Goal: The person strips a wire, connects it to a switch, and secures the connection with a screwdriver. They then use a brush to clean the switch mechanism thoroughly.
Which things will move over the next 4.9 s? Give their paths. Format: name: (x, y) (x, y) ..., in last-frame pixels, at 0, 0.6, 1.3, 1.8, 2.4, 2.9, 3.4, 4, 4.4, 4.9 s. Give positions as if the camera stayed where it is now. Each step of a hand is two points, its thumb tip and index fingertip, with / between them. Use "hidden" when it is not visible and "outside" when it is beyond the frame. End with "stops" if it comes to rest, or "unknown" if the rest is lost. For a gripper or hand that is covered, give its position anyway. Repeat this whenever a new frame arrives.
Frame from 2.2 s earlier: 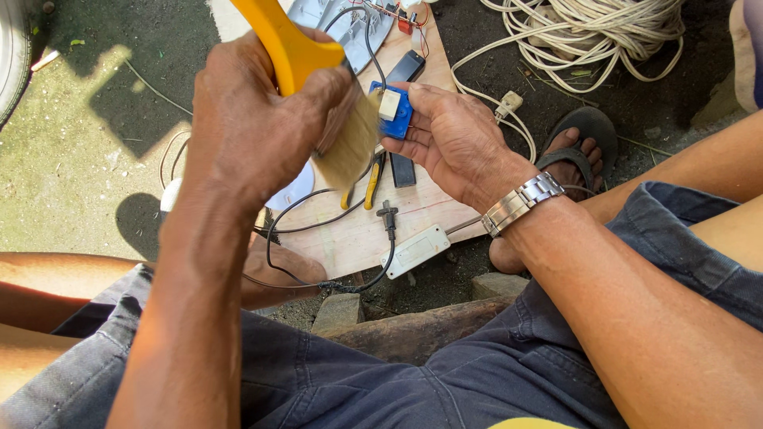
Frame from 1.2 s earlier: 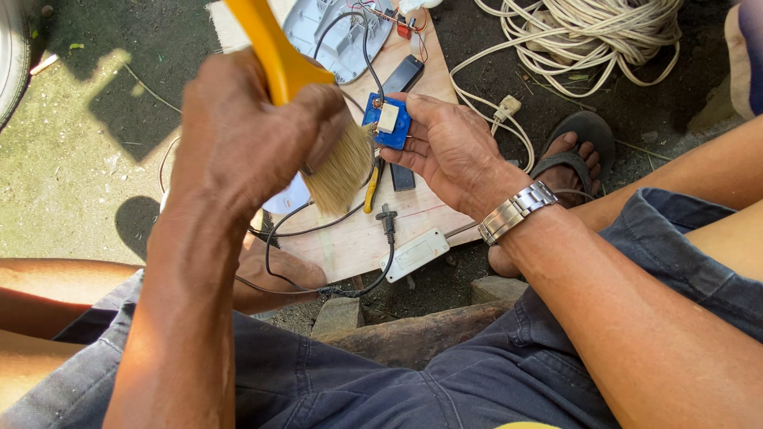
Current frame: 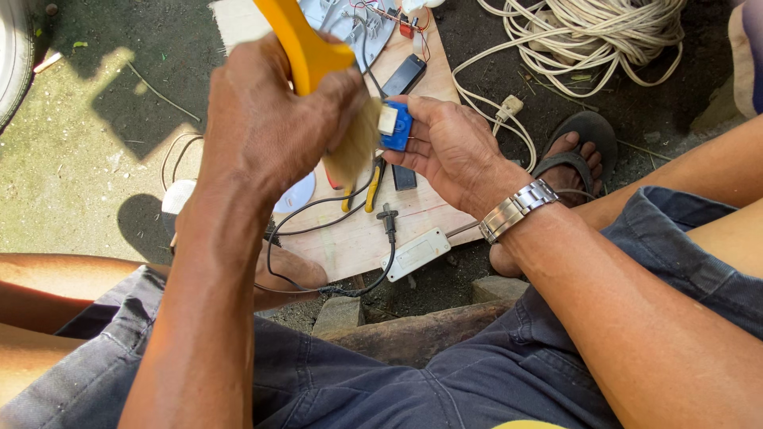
yellow-handled paintbrush: (322, 66) (316, 87) (319, 75) (275, 73) (285, 72) (223, 49) (251, 49) (256, 50) (311, 65) (270, 88)
blue switch base with black cord: (392, 125) (393, 121) (391, 130) (384, 115) (380, 120) (375, 120) (378, 121) (384, 116) (379, 122) (386, 124)
left hand: (350, 69)/(331, 51) (344, 97)/(328, 84) (352, 82)/(331, 66) (302, 61)/(292, 55) (317, 73)/(312, 74) (255, 40)/(244, 28) (280, 40)/(265, 35) (288, 32)/(273, 27) (333, 59)/(316, 39) (285, 72)/(276, 60)
right hand: (415, 97)/(389, 105) (417, 97)/(392, 104) (407, 103)/(387, 112) (407, 89)/(379, 97) (402, 78)/(359, 68) (398, 88)/(357, 79) (407, 78)/(366, 95) (409, 80)/(381, 100) (393, 97)/(371, 106) (417, 87)/(380, 106)

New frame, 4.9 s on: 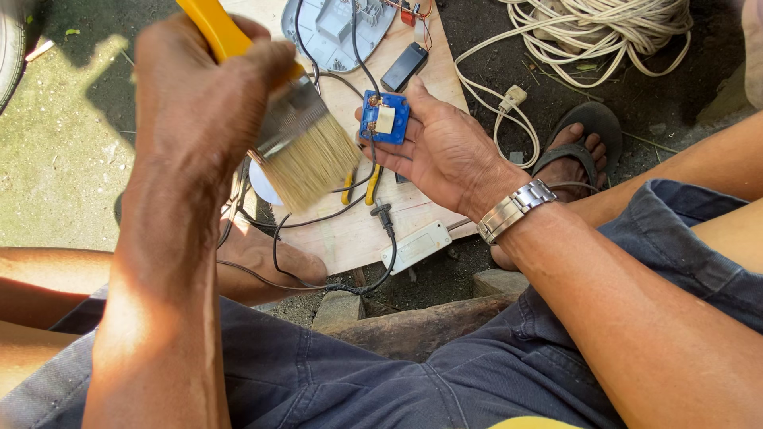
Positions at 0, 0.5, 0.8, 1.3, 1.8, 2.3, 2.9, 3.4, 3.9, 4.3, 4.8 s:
yellow-handled paintbrush: (265, 81) (269, 91) (309, 95) (342, 100) (341, 98) (327, 104) (257, 110) (290, 127) (218, 68) (209, 57) (269, 29)
blue switch base with black cord: (384, 118) (392, 124) (400, 135) (400, 128) (398, 122) (396, 116) (404, 121) (412, 117) (393, 122) (377, 105) (388, 94)
left hand: (279, 65)/(271, 52) (271, 38)/(268, 48) (312, 60)/(304, 72) (351, 97)/(335, 79) (355, 97)/(335, 80) (337, 100)/(325, 93) (262, 87)/(260, 88) (306, 94)/(299, 102) (216, 18)/(213, 23) outside outside
right hand: (415, 79)/(378, 99) (412, 104)/(391, 113) (416, 122)/(402, 127) (417, 126)/(404, 126) (416, 123)/(400, 118) (417, 116)/(404, 114) (428, 114)/(405, 118) (388, 106)/(397, 110) (378, 113)/(375, 121) (402, 82)/(366, 101) (422, 65)/(369, 81)

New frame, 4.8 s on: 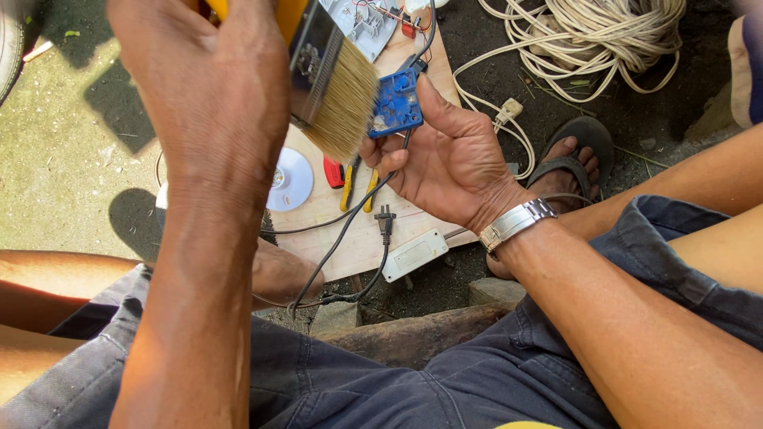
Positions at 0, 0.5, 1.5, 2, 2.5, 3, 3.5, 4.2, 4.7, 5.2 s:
yellow-handled paintbrush: (280, 36) (246, 26) (318, 91) (289, 90) (336, 142) (327, 138) (299, 163) (330, 179) stops
blue switch base with black cord: (393, 102) (403, 102) (400, 104) (399, 104) (395, 106) (398, 107) (407, 112) (417, 126) (413, 132) (415, 125)
left hand: outside (292, 1)/(271, 3) (349, 119)/(337, 95) (325, 111)/(326, 84) (374, 165)/(375, 137) (360, 148)/(359, 127) (305, 181)/(297, 181) (340, 194)/(327, 193) (331, 182)/(315, 180) (333, 178)/(325, 176)
right hand: (428, 75)/(375, 89) (442, 72)/(378, 92) (435, 75)/(384, 83) (434, 72)/(379, 88) (430, 75)/(382, 87) (432, 70)/(381, 94) (428, 80)/(395, 108) (435, 100)/(420, 125) (426, 104)/(411, 130) (433, 97)/(413, 125)

